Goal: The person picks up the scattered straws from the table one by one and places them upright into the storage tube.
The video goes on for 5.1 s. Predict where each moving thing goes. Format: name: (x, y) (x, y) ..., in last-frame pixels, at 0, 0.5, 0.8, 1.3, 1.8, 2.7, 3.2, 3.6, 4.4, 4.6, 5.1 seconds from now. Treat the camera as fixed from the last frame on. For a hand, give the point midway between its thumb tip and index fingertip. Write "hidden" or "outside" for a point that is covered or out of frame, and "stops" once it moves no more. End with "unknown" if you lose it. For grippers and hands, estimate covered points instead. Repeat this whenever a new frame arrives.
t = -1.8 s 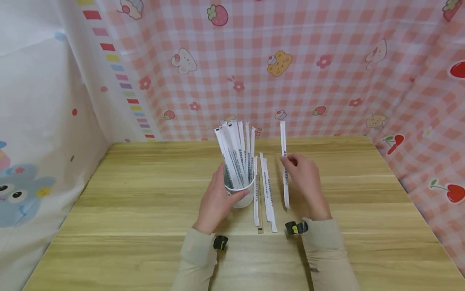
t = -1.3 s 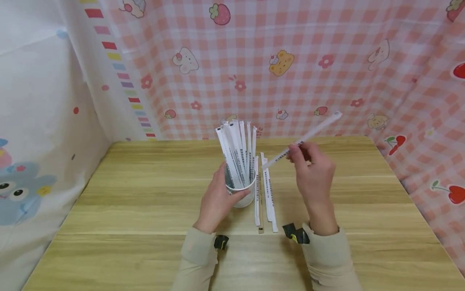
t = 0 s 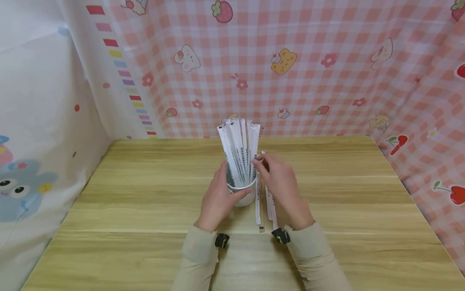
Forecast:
white paper-wrapped straw: (273, 206) (273, 206) (273, 206) (275, 194) (278, 192) (298, 135) hidden hidden hidden hidden hidden
right hand: (253, 160) (271, 157) (267, 174) (266, 184) (271, 182) (286, 146) (263, 153) (255, 157) (259, 153) (270, 148) (265, 164)

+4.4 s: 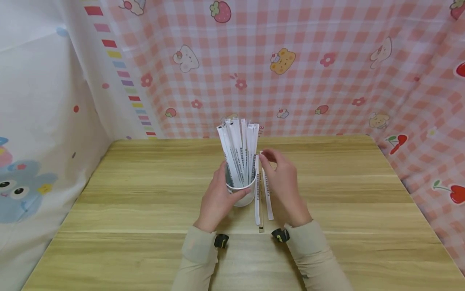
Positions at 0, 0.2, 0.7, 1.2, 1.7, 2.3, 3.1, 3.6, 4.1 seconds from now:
white paper-wrapped straw: (267, 186) (267, 186) (264, 186) (263, 186) (267, 185) (272, 188) (278, 175) (280, 152) (275, 143)
right hand: (259, 153) (270, 148) (264, 164) (261, 172) (266, 175) (269, 180) (274, 164) (279, 145) (270, 147)

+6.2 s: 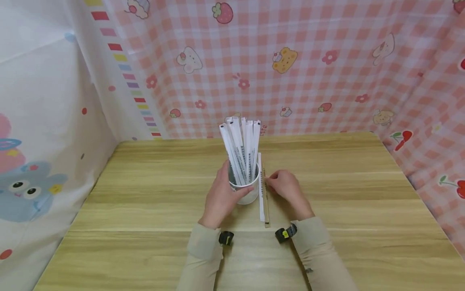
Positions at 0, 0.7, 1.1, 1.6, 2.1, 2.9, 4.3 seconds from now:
brown paper-wrapped straw: (265, 194) (268, 193) (269, 194) (270, 191) (278, 177) (301, 131) (228, 156)
right hand: (264, 180) (266, 187) (265, 186) (267, 183) (276, 169) (287, 142) (256, 151)

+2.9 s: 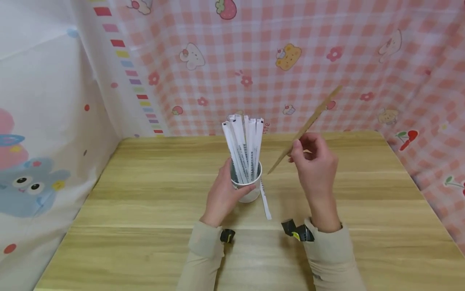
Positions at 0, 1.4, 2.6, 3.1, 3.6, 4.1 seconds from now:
brown paper-wrapped straw: (304, 129) (230, 154) stops
right hand: (291, 141) (259, 150) (260, 171) (259, 176) stops

